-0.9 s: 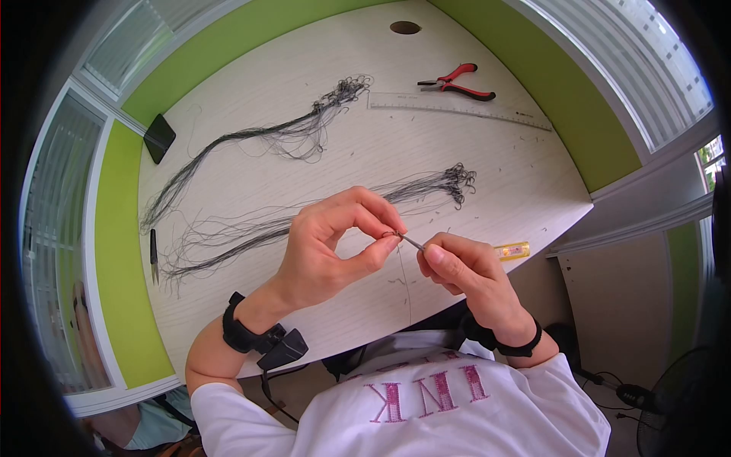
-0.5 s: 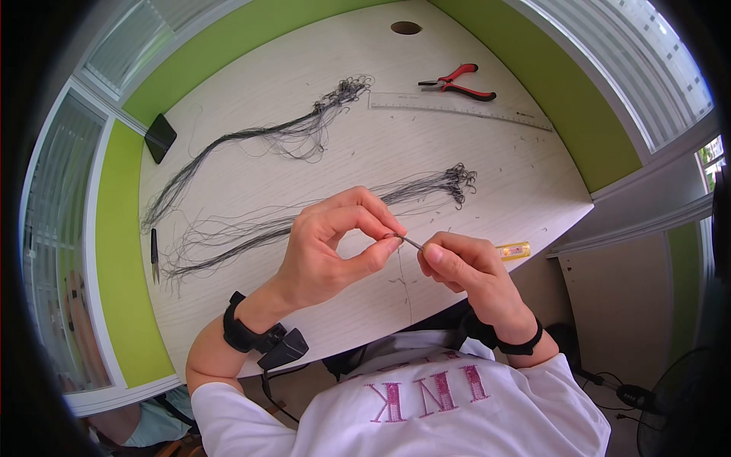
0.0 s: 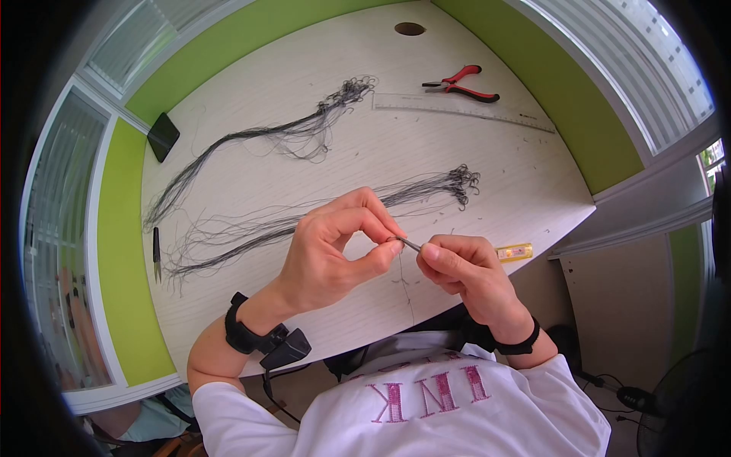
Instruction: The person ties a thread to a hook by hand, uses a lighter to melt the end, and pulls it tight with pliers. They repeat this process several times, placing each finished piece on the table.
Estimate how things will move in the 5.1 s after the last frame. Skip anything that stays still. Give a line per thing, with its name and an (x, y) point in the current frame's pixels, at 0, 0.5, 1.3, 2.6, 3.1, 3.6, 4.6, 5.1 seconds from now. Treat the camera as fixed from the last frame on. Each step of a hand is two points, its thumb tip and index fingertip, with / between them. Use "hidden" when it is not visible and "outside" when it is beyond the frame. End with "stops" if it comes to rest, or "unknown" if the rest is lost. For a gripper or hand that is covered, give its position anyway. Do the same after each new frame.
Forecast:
small hook with thread: (397, 239) (397, 241) (410, 235) (411, 238) (414, 237) (398, 224) (378, 203) (383, 206)
black-handled thread snips: (417, 247) (427, 241) (535, 177) stops
yellow lighter: (508, 254) (508, 254) (508, 254) (508, 254) (508, 254) (508, 254) (436, 216) (436, 225)
left hand: (393, 250)/(389, 251) (394, 251)/(390, 254) (404, 248)/(414, 244) (409, 255)/(411, 248) (404, 255)/(411, 241) (393, 237)/(400, 233) (376, 224)/(373, 219) (379, 224)/(379, 220)
right hand: (430, 242)/(431, 279) (446, 238)/(437, 270) (476, 216)/(474, 198) (433, 246)/(430, 233) (427, 246)/(436, 237) (448, 246)/(455, 238) (446, 197)/(416, 205) (446, 196)/(423, 239)

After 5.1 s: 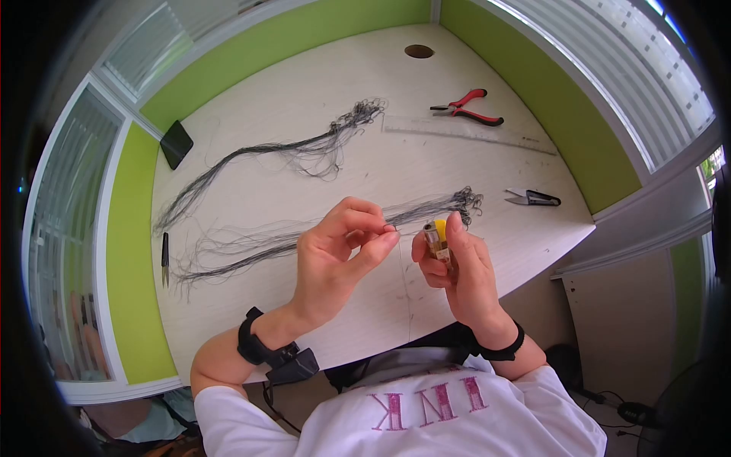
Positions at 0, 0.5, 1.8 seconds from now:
small hook with thread: (392, 225) (402, 233) (403, 236)
left hand: (387, 241)/(388, 237) (397, 247)/(398, 241) (399, 249)/(400, 241)
right hand: (450, 216)/(428, 256) (458, 215)/(447, 269) (448, 228)/(443, 274)

